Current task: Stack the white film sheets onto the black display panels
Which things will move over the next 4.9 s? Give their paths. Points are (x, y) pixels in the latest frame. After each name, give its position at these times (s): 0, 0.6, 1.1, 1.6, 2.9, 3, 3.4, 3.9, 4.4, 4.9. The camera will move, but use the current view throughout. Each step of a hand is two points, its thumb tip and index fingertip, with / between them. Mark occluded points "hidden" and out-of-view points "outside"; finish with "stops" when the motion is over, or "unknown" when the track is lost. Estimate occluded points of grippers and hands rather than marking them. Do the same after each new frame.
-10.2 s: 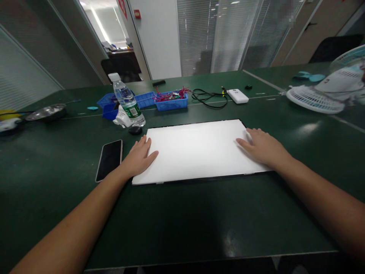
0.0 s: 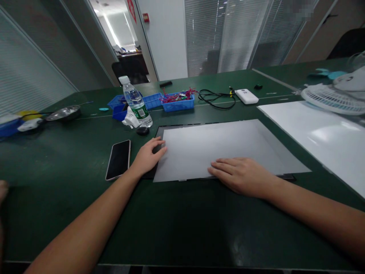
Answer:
matte white film sheet: (220, 149) (213, 149) (209, 148) stops
glossy white film sheet: (325, 139) (325, 139) (325, 139) (325, 139) (325, 139) (325, 139) (325, 139) (325, 124) (339, 132) (274, 112)
left hand: (166, 148)/(165, 143) (163, 149)/(164, 143) (159, 147)/(161, 142) (159, 146)/(160, 143) (165, 151)/(162, 143) stops
right hand: (220, 175)/(208, 171) (220, 175)/(206, 173) (220, 175)/(208, 171) (218, 181)/(207, 172) (218, 180)/(206, 173) (218, 180)/(207, 174) (228, 164)/(219, 159) (281, 126)/(305, 128) (283, 125)/(296, 124) (271, 121)/(275, 111)

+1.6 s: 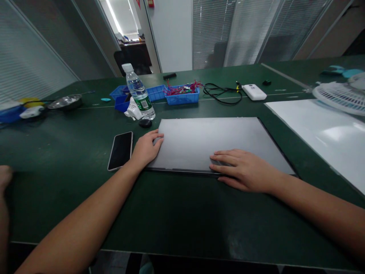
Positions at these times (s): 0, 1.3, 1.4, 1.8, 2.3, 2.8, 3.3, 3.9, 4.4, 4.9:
glossy white film sheet: (331, 137) (331, 137) (331, 137) (331, 137) (337, 124) (352, 133) (285, 108) (232, 142) (226, 143) (217, 145)
left hand: (162, 139)/(163, 136) (168, 144)/(165, 136) (168, 144)/(165, 137) (167, 143)/(165, 139) (167, 143)/(164, 136) (167, 143)/(165, 137) (167, 143)/(165, 136) (163, 140)/(163, 135) (168, 144)/(164, 134) (161, 141)/(164, 134)
right hand: (221, 177)/(210, 168) (221, 176)/(209, 168) (222, 176)/(210, 170) (232, 160)/(223, 154) (288, 125)/(314, 128) (292, 123)/(305, 123) (281, 119)/(285, 108) (226, 169)/(216, 152) stops

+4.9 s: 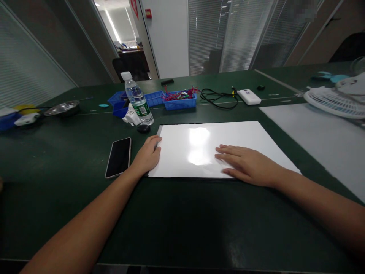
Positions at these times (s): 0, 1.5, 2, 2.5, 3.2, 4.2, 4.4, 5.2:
translucent white film sheet: (327, 140) (327, 140) (327, 140) (343, 135) (346, 142) (235, 143) (234, 144) (240, 157)
right hand: (225, 172)/(214, 157) (225, 184)/(208, 167) (269, 127)/(279, 112) (280, 129)/(290, 129) (287, 131)/(289, 120) (273, 131)/(259, 131) (274, 128)/(265, 126) (248, 158)/(238, 158)

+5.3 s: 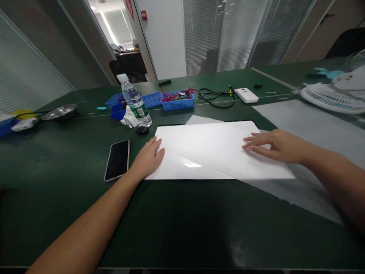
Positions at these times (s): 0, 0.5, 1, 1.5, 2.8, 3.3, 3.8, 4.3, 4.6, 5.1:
translucent white film sheet: (240, 154) (221, 150) (211, 151) stops
translucent white film sheet: (321, 134) (321, 134) (321, 134) (321, 134) (321, 134) (321, 134) (321, 134) (321, 134) (321, 134) (339, 135)
left hand: (164, 149)/(161, 141) (163, 145)/(162, 141) (164, 150)/(162, 141) (161, 148)/(161, 141) (171, 155)/(166, 143) stops
right hand: (250, 150)/(243, 151) (236, 159)/(228, 145) (227, 161)/(220, 147) (229, 157)/(222, 145) (229, 157)/(223, 145) (230, 156)/(224, 147) (231, 154)/(223, 146) (238, 145)/(232, 138) (276, 125)/(290, 118) (272, 129)/(284, 131)

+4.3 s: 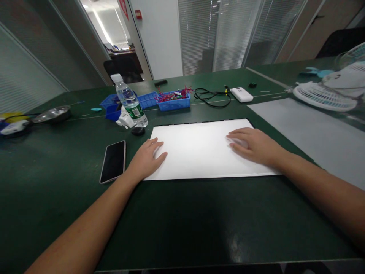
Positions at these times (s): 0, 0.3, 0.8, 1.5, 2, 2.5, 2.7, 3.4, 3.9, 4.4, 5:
translucent white film sheet: (314, 134) (314, 134) (325, 131) hidden (299, 136) (267, 133) (250, 139) (222, 147) (211, 148) (206, 148) (206, 148)
left hand: (166, 153)/(162, 143) (166, 153)/(162, 144) (166, 153)/(163, 144) (166, 153)/(162, 144) (166, 153)/(162, 144) (166, 153)/(162, 144) (165, 152)/(162, 144) (163, 152)/(160, 142) (155, 154)/(160, 141) (158, 151)/(158, 140) (165, 154)/(161, 141)
right hand: (233, 143)/(228, 137) (270, 123)/(283, 116) (266, 127)/(278, 129) (259, 129)/(252, 121) (252, 133)/(258, 131) (243, 145)/(243, 144) (229, 155)/(222, 151) (217, 174)/(203, 169) (215, 175)/(209, 165) (215, 175)/(204, 168) (215, 176)/(203, 168)

